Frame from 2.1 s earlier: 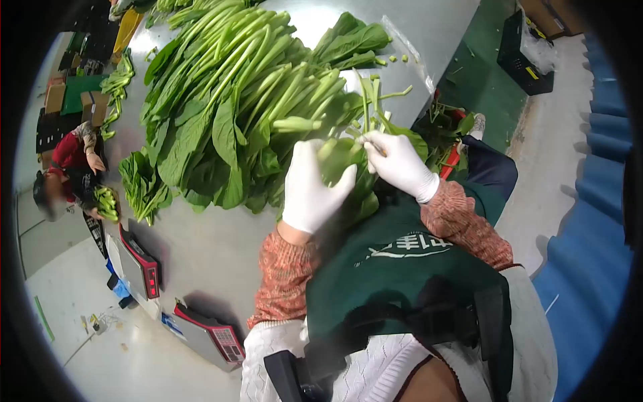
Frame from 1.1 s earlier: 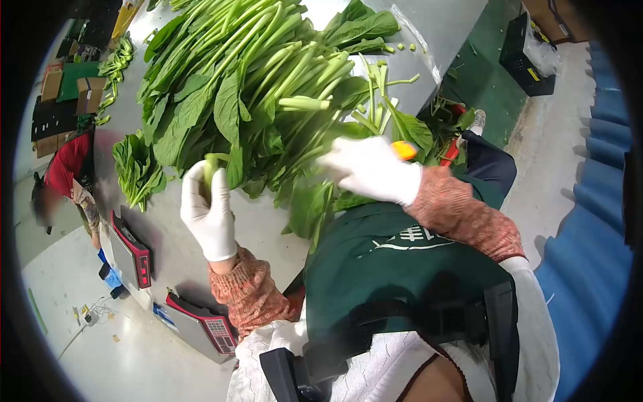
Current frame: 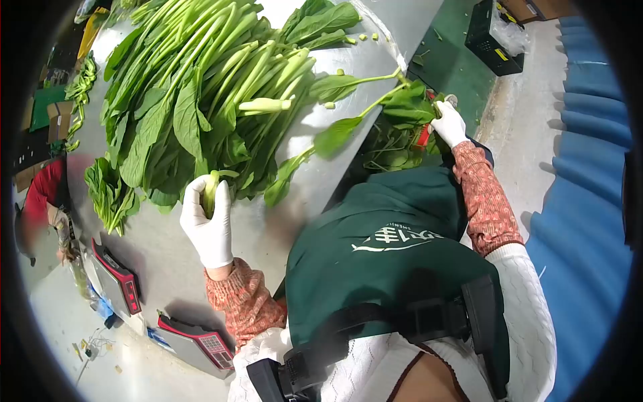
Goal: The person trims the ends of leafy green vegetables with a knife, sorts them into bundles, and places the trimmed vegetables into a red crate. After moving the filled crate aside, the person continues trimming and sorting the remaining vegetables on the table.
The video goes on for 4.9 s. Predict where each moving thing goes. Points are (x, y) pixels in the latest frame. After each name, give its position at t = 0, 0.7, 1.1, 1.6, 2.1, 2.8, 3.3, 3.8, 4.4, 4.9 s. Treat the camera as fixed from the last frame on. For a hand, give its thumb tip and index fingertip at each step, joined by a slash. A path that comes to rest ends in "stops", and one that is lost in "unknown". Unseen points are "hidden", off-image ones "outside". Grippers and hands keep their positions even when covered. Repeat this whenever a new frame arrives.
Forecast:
knife with orange handle: (435, 110) (311, 178) (381, 133) (280, 116) (326, 149) (412, 114) (434, 154) (414, 100) (410, 108) (406, 114)
bundle of trimmed leafy greens: (210, 193) (273, 190) (240, 198) (251, 197) (240, 192) (164, 242) (344, 163) (289, 181) (197, 245) (265, 218)
handful of untrimmed leafy stalks: hidden hidden hidden (243, 132) (235, 147) (266, 160) (269, 138) (345, 170) stops
left hand: (222, 185)/(213, 177) (294, 185)/(277, 185) (256, 182)/(245, 192) (267, 184)/(257, 185) (244, 178)/(235, 168) (168, 221)/(163, 209) (340, 166)/(344, 140) (326, 172)/(319, 160) (133, 229)/(140, 241) (274, 189)/(271, 164)
right hand: (433, 118)/(433, 101) (298, 189)/(296, 185) (382, 144)/(382, 110) (279, 121)/(274, 108) (310, 151)/(292, 130) (379, 124)/(374, 134) (402, 153)/(387, 132) (401, 99)/(386, 89) (341, 150)/(345, 135) (374, 123)/(374, 105)

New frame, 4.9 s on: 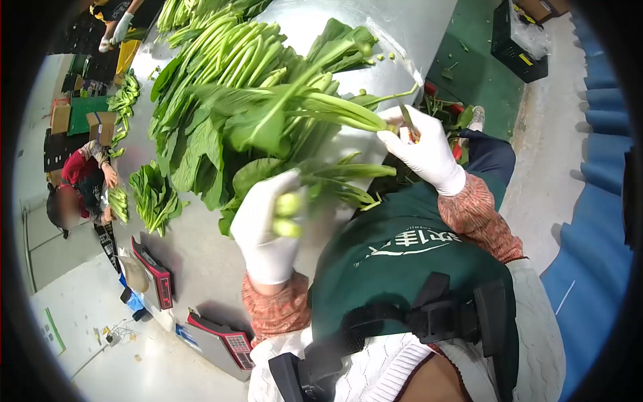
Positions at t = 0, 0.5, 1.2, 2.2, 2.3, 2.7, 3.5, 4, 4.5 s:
knife with orange handle: (411, 127) (398, 128) (399, 106) (393, 174) (392, 179) (455, 140) (374, 105) (420, 112) (457, 105)
bundle of trimmed leafy greens: (285, 213) (349, 135) (175, 184) (244, 230) (236, 234) (214, 250) (216, 238) (262, 200) (342, 159)
handful of untrimmed leafy stalks: (316, 179) (316, 179) (316, 179) (316, 179) (366, 176) (372, 169) (350, 153) (373, 132) hidden
left hand: (294, 191)/(290, 171) (332, 137)/(343, 98) (67, 240)/(64, 198) (182, 234)/(176, 204) (166, 246)/(161, 220) (157, 260)/(146, 245) (239, 222)/(230, 210) (288, 189)/(281, 177) (363, 161)/(360, 149)
right hand: (382, 137)/(383, 120) (402, 123)/(384, 86) (384, 116)/(375, 115) (398, 152)/(398, 138) (379, 193)/(376, 160) (400, 158)/(390, 141) (362, 109)/(372, 109) (393, 120)/(390, 121) (429, 104)/(425, 102)

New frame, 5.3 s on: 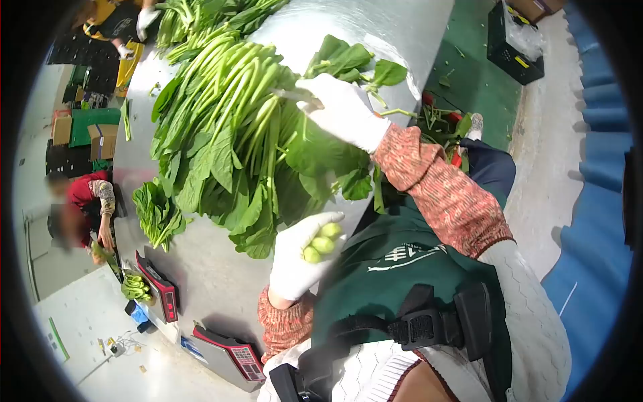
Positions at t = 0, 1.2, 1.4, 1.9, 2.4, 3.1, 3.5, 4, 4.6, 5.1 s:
knife with orange handle: (308, 99) (385, 164) (412, 141) (303, 144) hidden hidden (260, 106) (311, 125) (281, 44) (307, 21)
bundle of trimmed leafy greens: (321, 239) (332, 209) (288, 220) (198, 289) (169, 282) (167, 225) (213, 176) (243, 186) (157, 258) (175, 236)
left hand: (338, 239)/(337, 217) (332, 206)/(333, 184) (304, 210)/(296, 190) (156, 316)/(144, 295) (166, 268)/(151, 269) (168, 206)/(155, 207) (215, 166)/(196, 144) (249, 176)/(235, 160) (166, 233)/(147, 230) (180, 214)/(165, 203)
right hand: (304, 106)/(302, 86) (374, 160)/(365, 130) (399, 142)/(389, 133) (303, 148)/(285, 127) (249, 62)/(266, 58) (247, 97)/(250, 84) (242, 138)/(239, 126) (312, 131)/(297, 114) (272, 56)/(275, 47) (264, 26)/(266, 36)

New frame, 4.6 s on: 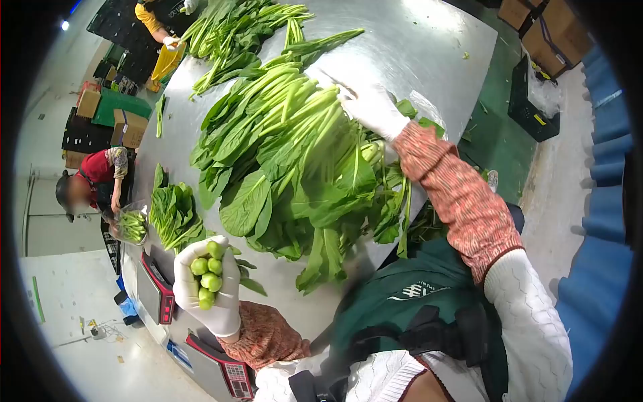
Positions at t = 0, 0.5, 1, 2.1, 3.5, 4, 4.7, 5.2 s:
knife with orange handle: (348, 90) (399, 91) (421, 188) (363, 116) (430, 260) (378, 256) (444, 161) (447, 160)
bundle of trimmed leafy greens: (212, 271) (241, 255) (359, 230) (229, 288) (340, 302) (323, 282) (198, 292) (210, 264)
left hand: (224, 249)/(207, 242) (246, 234)/(237, 221) (362, 235)/(362, 214) (241, 286)/(215, 259) (361, 301)/(349, 282) (356, 289)/(335, 263) (155, 322)/(139, 303) (178, 289)/(177, 281)
right hand: (339, 100)/(340, 91) (364, 84)/(358, 90) (394, 177)/(380, 153) (334, 117)/(341, 121) (404, 282)/(369, 250) (359, 274)/(366, 255) (433, 162)/(436, 152) (436, 165)/(436, 160)

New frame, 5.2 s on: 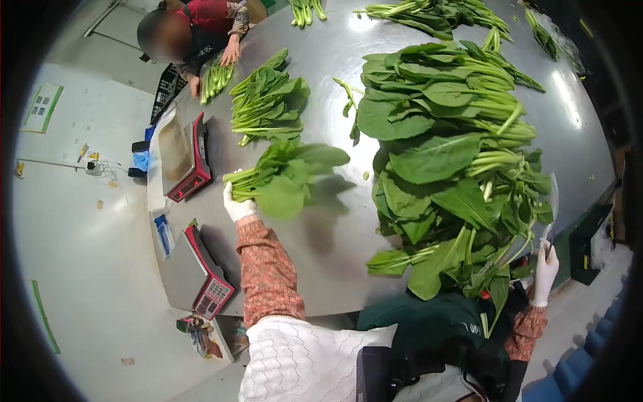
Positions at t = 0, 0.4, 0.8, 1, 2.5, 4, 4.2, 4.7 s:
knife with orange handle: (549, 248) (537, 255) (529, 251) (528, 251) (526, 296) (540, 397) stops
bundle of trimmed leafy greens: (281, 178) (278, 127) (263, 97) (260, 98) hidden hidden hidden hidden
left hand: (227, 181)/(229, 171) (238, 141)/(253, 152) (249, 109)/(249, 109) (255, 116)/(260, 117) unknown
right hand: (542, 246)/(542, 241) (533, 248)/(533, 243) (524, 250)/(525, 240) (523, 252)/(526, 241) (525, 288)/(528, 282) outside outside outside

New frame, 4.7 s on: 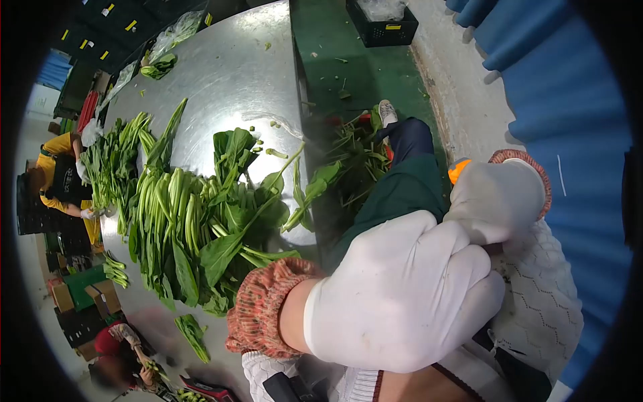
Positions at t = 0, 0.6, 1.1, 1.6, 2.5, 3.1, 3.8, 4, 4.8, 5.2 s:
knife with orange handle: (459, 173) (456, 174) (450, 169) (454, 167) hidden hidden (237, 186) (243, 203) (265, 207) (255, 207)
leafy stalk with broad leaves: (241, 251) (241, 251) (241, 251) (241, 251) (238, 251) (257, 242) (222, 224) (221, 232) (232, 230) (226, 236)
left hand: (446, 306)/(452, 289) (451, 306)/(459, 289) (426, 301)/(453, 269) (434, 243)/(438, 225) (246, 258)/(245, 257) (259, 236)/(259, 233) (257, 254)/(251, 249) (241, 248)/(233, 237) (250, 243)/(237, 237) (254, 246)/(235, 246)
right hand: (471, 254)/(453, 244) (458, 255)/(449, 254) (447, 245)/(440, 242) (454, 241)/(443, 231) (248, 242)/(265, 237) (226, 209)/(225, 191) (226, 207)/(235, 208) (236, 224)/(235, 225) (261, 204)/(248, 198) (243, 219)/(243, 214)

